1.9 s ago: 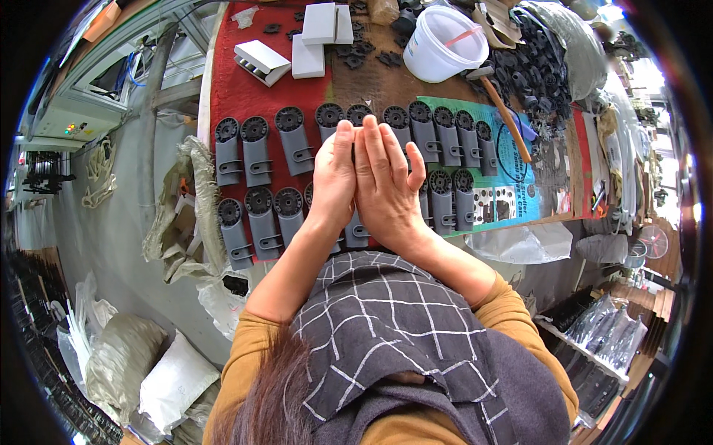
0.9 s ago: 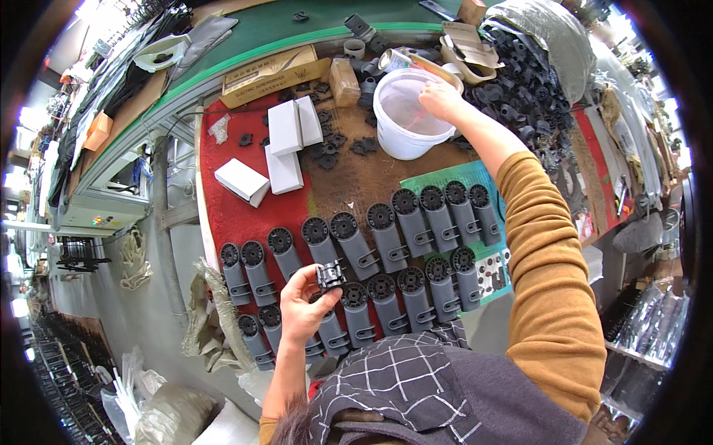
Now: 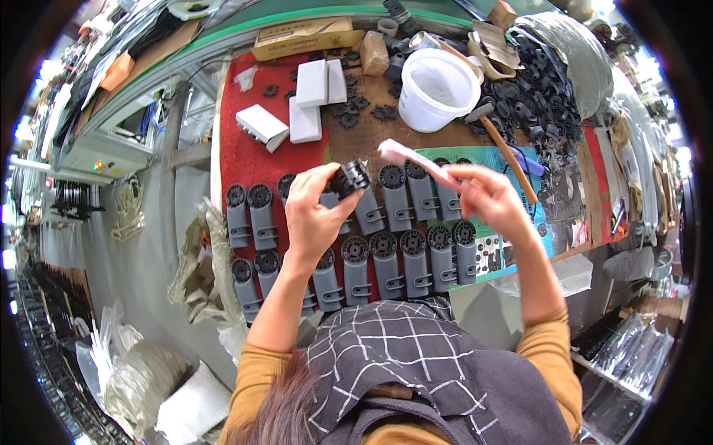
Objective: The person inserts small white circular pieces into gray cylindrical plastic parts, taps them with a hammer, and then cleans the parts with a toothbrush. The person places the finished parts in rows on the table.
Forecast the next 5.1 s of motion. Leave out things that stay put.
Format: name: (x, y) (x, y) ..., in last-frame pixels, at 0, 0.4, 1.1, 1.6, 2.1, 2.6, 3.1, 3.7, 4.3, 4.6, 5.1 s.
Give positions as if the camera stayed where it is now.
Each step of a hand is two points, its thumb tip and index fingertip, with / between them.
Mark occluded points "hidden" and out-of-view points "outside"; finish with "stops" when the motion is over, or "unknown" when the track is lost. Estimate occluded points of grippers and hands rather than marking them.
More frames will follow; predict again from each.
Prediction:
pink toothbrush: (423, 164) (402, 225) (423, 214) (401, 201) (378, 188) (358, 215) (393, 197) (350, 223) (455, 108) (432, 102) (432, 102)
stack of black plastic gears: (351, 178) (348, 191) (344, 190) (345, 193) (347, 201) (323, 208) (330, 201) (321, 195) (312, 227) (339, 253) (300, 254)
left hand: (352, 193)/(336, 168) (351, 205)/(338, 178) (349, 207)/(338, 181) (309, 185)/(350, 187) (332, 209)/(343, 190) (294, 196)/(332, 205) (306, 195)/(339, 207) (301, 193)/(330, 208) (306, 233)/(315, 229) (330, 262)/(335, 249) (296, 260)/(296, 251)
right hand: (462, 184)/(446, 168) (438, 249)/(428, 224) (438, 259)/(435, 231) (421, 245)/(416, 218) (376, 240)/(384, 212) (385, 243)/(385, 214) (407, 238)/(411, 213) (391, 244)/(382, 221) (451, 120)/(456, 112) (353, 250)/(354, 245) (364, 249)/(363, 241)

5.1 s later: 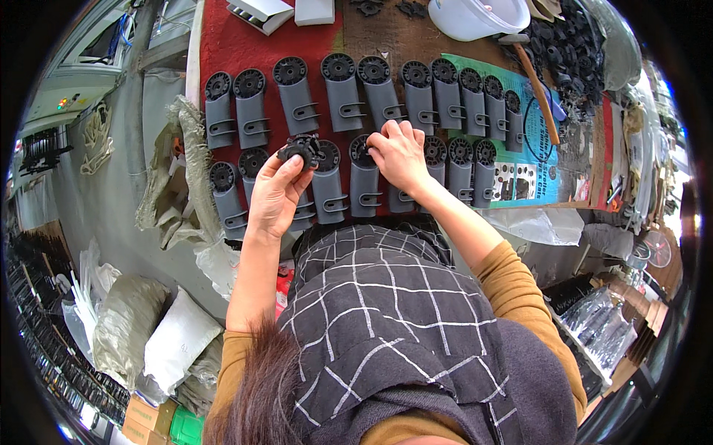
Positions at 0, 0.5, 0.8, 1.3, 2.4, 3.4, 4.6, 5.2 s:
stack of black plastic gears: (302, 152) (301, 155) (313, 151) (340, 153) (331, 146) (358, 148) (384, 148) (357, 139)
black plastic gear: hidden hidden hidden (372, 149) (395, 147) (402, 147) stops
black plastic gear: hidden hidden hidden hidden hidden hidden (397, 155) (456, 153)
left hand: (296, 160)/(296, 148) (297, 163)/(297, 151) (309, 158)/(310, 146) (338, 160)/(341, 141) (334, 151)/(337, 135) (360, 151)/(358, 144) (386, 152)/(386, 143) (361, 142)/(363, 132)
right hand: (373, 152)/(373, 143) (369, 160)/(367, 144) (368, 157)/(368, 144) (387, 156)/(386, 152) (395, 168)/(393, 150) (433, 162)/(433, 157) (416, 167)/(415, 155) (463, 158)/(462, 150)

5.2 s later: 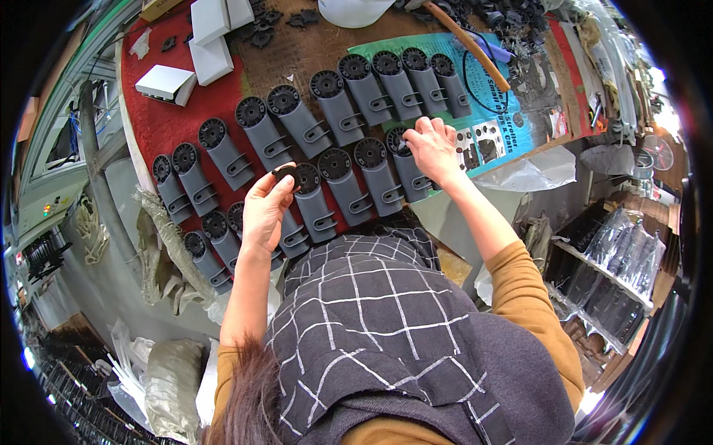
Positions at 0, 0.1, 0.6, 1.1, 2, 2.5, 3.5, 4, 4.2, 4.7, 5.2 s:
stack of black plastic gears: (286, 175) (286, 173) (284, 169) (321, 166) (428, 131) stops
left hand: (290, 177)/(291, 165) (289, 175)/(290, 163) (287, 172)/(288, 160) (323, 170)/(324, 155) (294, 171)/(289, 154) (290, 168)/(285, 153) (276, 170)/(273, 159) (285, 169)/(283, 157) (286, 167)/(284, 156) (296, 160)/(289, 153) (273, 156)/(262, 149)
right hand: (410, 144)/(407, 136) (408, 142)/(403, 133) (412, 160)/(401, 142) (354, 169)/(349, 164) (439, 137)/(431, 121) (431, 142)/(430, 125) (444, 155)/(432, 139) (444, 155)/(441, 135) (445, 144)/(448, 125) outside outside

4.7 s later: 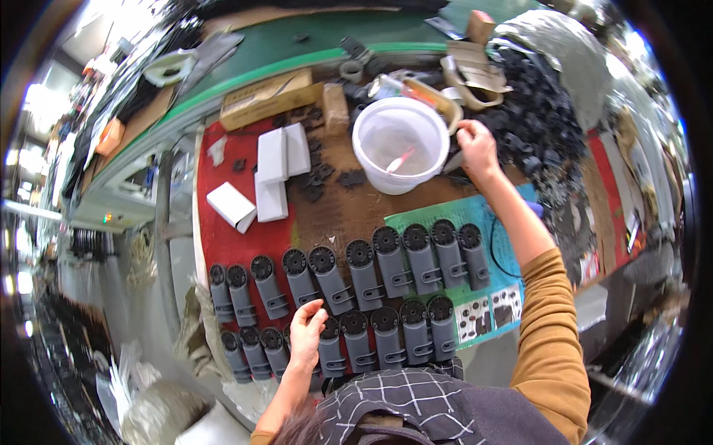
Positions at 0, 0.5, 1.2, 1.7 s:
off-white cloth rag: hidden hidden (473, 172) (445, 375)
left hand: (324, 310)/(321, 301) (305, 304)/(299, 294) (419, 263)/(426, 248) (441, 361)/(443, 364)
right hand: (460, 133)/(460, 126) (411, 79)/(405, 69) (482, 230)/(487, 238) (446, 408)/(431, 385)

